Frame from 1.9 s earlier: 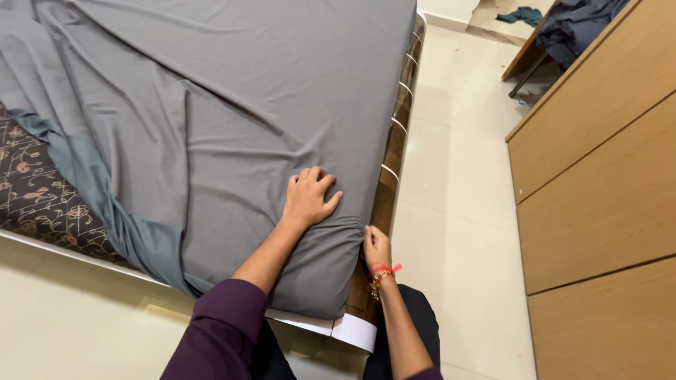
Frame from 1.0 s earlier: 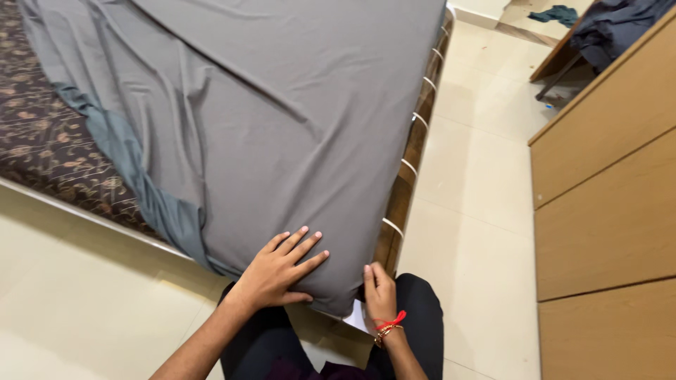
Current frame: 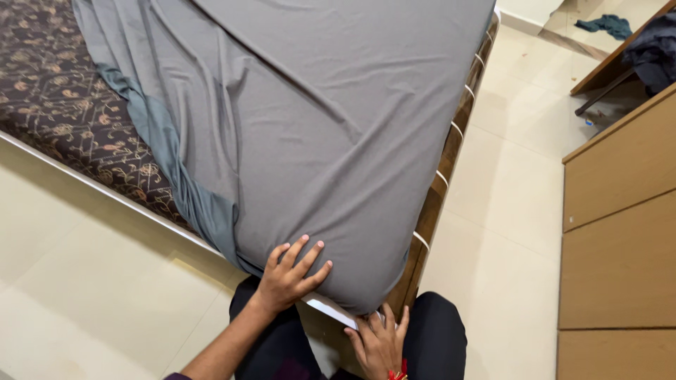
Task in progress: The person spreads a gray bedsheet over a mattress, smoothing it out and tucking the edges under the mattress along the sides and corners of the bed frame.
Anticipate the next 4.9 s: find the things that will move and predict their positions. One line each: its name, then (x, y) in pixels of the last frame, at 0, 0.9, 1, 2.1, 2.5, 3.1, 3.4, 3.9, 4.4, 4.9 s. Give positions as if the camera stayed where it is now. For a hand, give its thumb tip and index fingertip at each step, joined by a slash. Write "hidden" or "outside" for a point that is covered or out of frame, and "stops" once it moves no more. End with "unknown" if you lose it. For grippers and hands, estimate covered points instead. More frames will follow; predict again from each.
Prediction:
gray bedsheet: (301, 121) (317, 114) (323, 116) (340, 117) (325, 99) (304, 88) (290, 65) (259, 44) (233, 39) (234, 69)
left hand: (317, 274)/(328, 262) (304, 291)/(315, 244) (304, 294)/(315, 247) (290, 250)/(280, 237) (208, 189)/(175, 189) (124, 184)/(127, 185) (107, 144)/(112, 148) (31, 138)/(7, 124) (55, 122)/(54, 116) (175, 148)/(174, 122)
right hand: (347, 330)/(357, 316) (349, 308)/(354, 279) (350, 307)/(354, 282) (357, 262)/(357, 221) (342, 260)/(339, 224) (315, 219)/(323, 195) (225, 169)/(232, 139) (193, 131)/(209, 105) (180, 143)/(202, 105) (349, 198)/(380, 186)

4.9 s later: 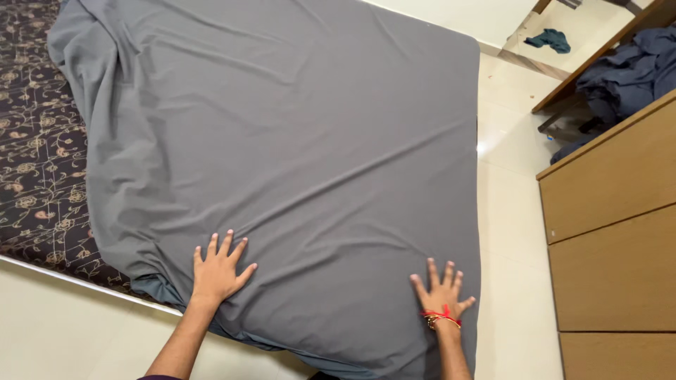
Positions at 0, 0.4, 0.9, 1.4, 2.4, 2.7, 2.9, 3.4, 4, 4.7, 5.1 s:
gray bedsheet: (290, 174) (282, 171) (290, 154) (290, 164) (297, 171) (294, 174) (306, 168) (304, 134) (285, 120) (194, 91) (211, 78)
left hand: (256, 266)/(245, 237) (301, 264)/(295, 227) (326, 286)/(324, 244) (334, 319)/(340, 270) (320, 314)/(320, 267) (285, 280)/(278, 245) (211, 250)/(192, 230) (147, 233)/(144, 225) (159, 202)/(161, 199) (110, 216)/(96, 199) (94, 203)/(97, 203)
right hand: (415, 278)/(436, 261) (469, 284)/(473, 290) (471, 317)/(470, 328) (473, 357)/(468, 368) (472, 365)/(473, 365) (417, 298)/(435, 285) (332, 261)/(347, 228) (250, 242)/(260, 210) (262, 243)/(265, 212) (235, 213)/(244, 204) (144, 165)/(139, 167)

